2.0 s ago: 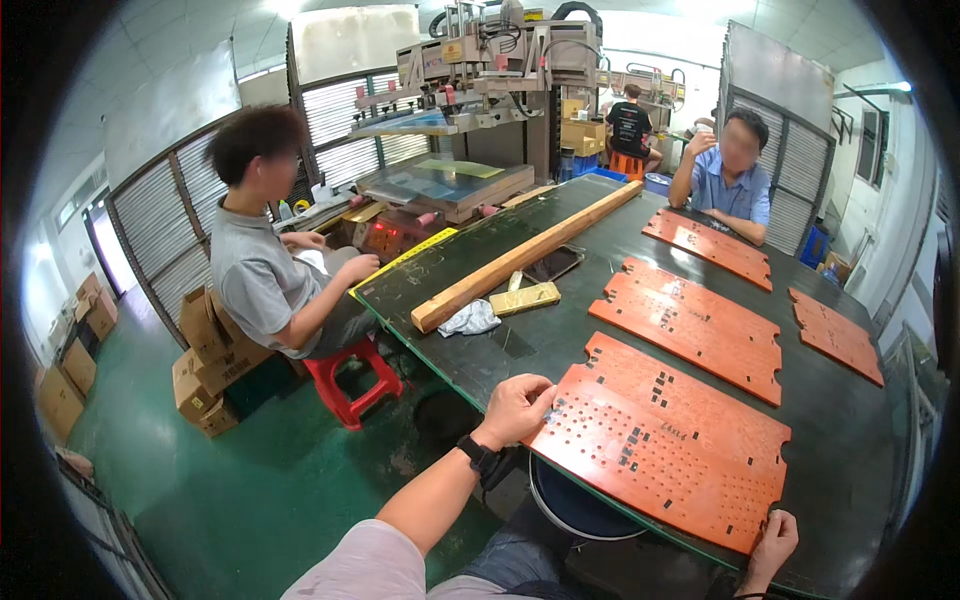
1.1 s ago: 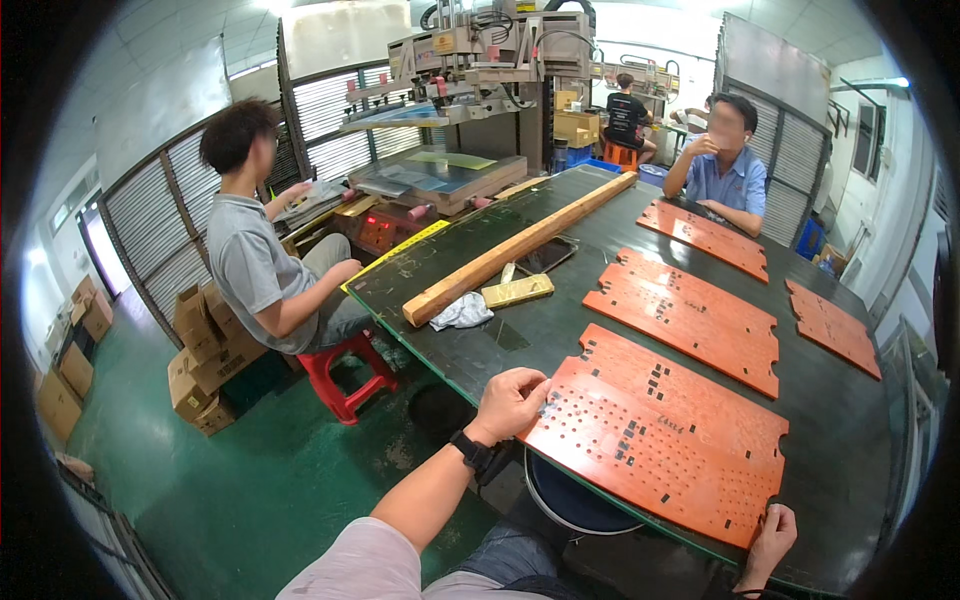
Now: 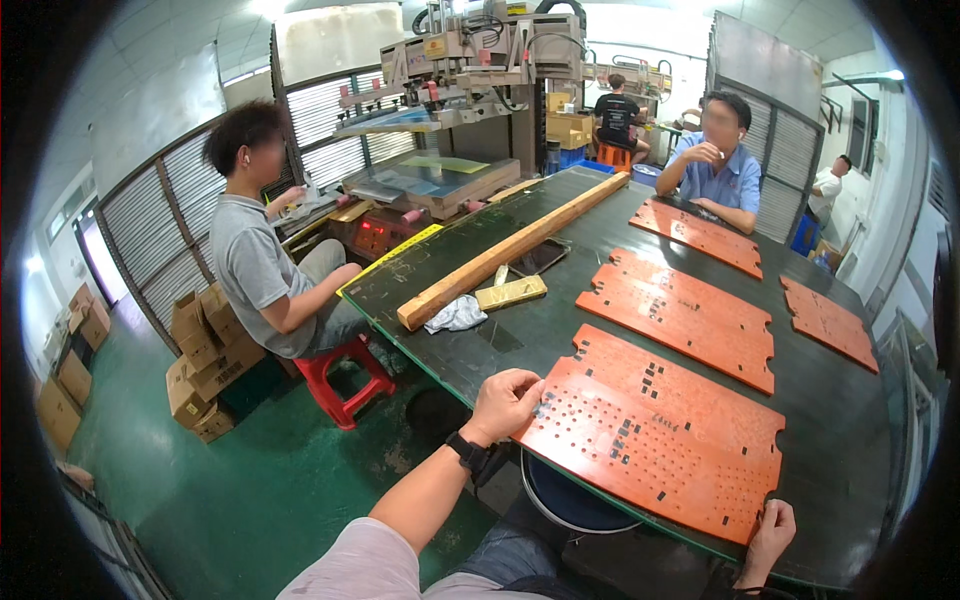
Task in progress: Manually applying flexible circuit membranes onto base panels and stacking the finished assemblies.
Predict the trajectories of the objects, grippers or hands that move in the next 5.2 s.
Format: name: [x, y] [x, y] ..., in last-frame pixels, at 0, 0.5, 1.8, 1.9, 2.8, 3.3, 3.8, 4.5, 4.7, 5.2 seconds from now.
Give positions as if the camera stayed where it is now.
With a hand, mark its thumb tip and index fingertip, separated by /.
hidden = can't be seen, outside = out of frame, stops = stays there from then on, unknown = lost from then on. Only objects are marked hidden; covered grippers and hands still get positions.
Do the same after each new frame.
left hand: [540, 384]/[537, 384] [538, 384]/[535, 384] [537, 382]/[535, 382] [536, 383]/[534, 384] [532, 380]/[529, 381] [535, 382]/[532, 383] [536, 379]/[533, 382] [537, 383]/[534, 384] [533, 373]/[536, 376] [470, 274]/[455, 272]

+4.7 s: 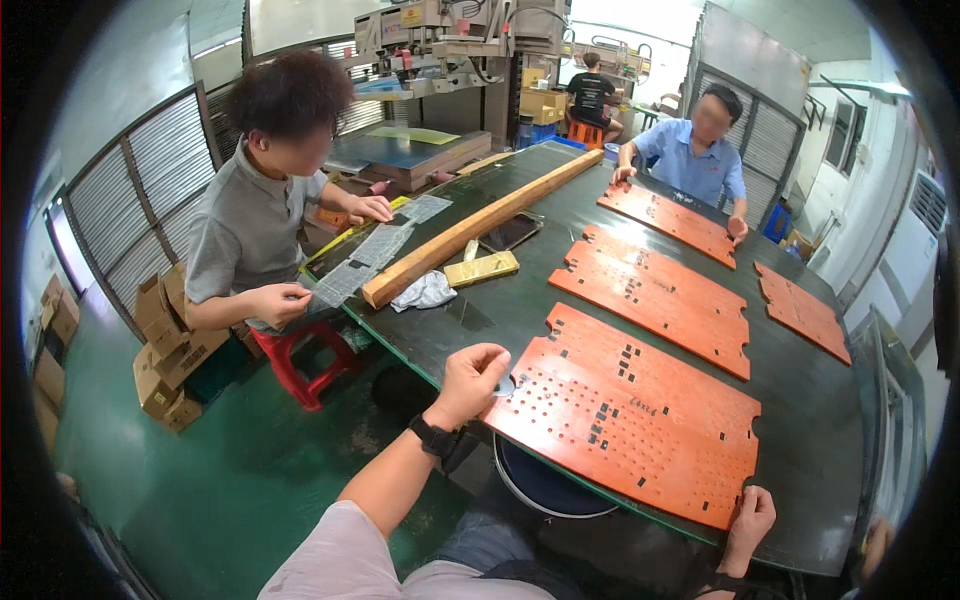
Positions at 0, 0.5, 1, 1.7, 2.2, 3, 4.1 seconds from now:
left hand: [506, 356]/[508, 359] [438, 251]/[422, 249] [355, 270]/[347, 276] [449, 309]/[449, 302] [469, 348]/[469, 350] [492, 360]/[483, 363] [487, 357]/[478, 360]

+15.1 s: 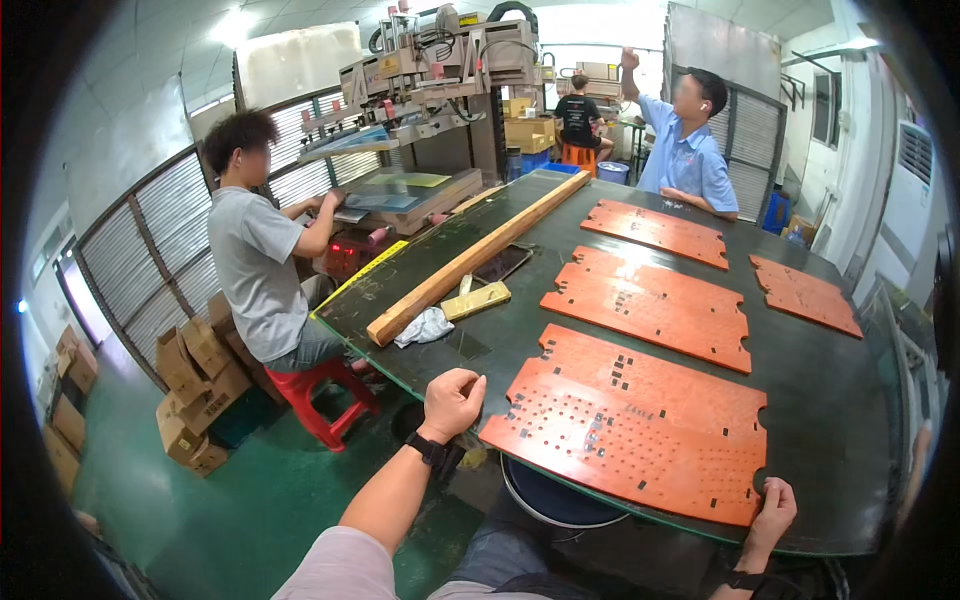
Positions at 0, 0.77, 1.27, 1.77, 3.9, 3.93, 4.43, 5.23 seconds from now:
left hand: [483, 379]/[477, 383] [482, 379]/[476, 383] [481, 379]/[476, 383] [480, 379]/[476, 383] [481, 370]/[476, 374] [481, 369]/[475, 373] [495, 376]/[489, 381] [334, 451]/[336, 455]
right hand: [776, 480]/[766, 483] [775, 479]/[766, 484] [774, 480]/[765, 485] [773, 480]/[764, 485] [777, 480]/[770, 478] [777, 480]/[771, 478] [747, 477]/[750, 470] [369, 405]/[380, 399]

